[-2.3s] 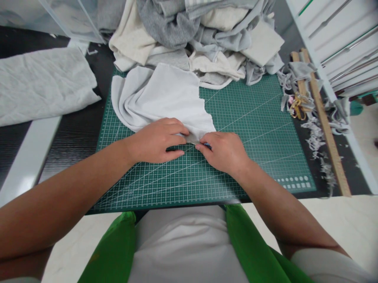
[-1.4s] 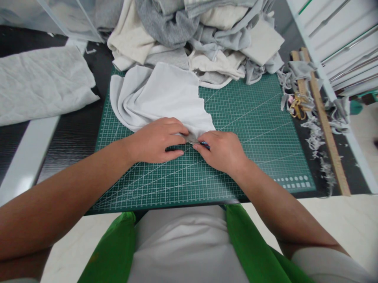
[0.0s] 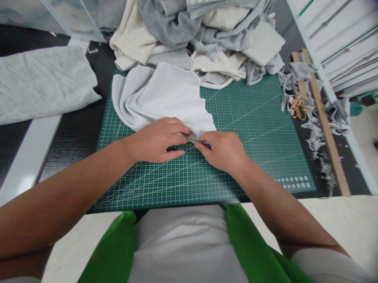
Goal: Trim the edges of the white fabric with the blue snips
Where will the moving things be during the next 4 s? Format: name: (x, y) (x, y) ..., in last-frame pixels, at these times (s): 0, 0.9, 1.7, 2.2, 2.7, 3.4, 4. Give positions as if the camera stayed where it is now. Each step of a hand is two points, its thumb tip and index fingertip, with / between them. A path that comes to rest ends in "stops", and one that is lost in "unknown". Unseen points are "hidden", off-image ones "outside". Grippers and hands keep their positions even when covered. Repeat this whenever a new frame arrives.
blue snips: (204, 143) (215, 133) (218, 138) (215, 137) (218, 138) (219, 137) (215, 138)
right hand: (197, 143)/(201, 143) (207, 134)/(210, 131) (208, 139)/(210, 138) stops

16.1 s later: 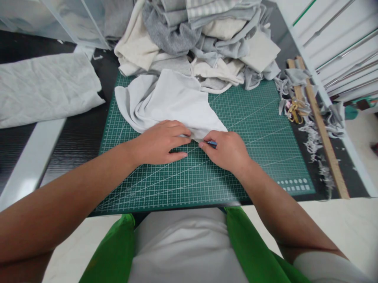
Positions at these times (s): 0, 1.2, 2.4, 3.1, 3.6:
blue snips: (209, 142) (203, 142) (204, 141) (202, 141) (201, 141)

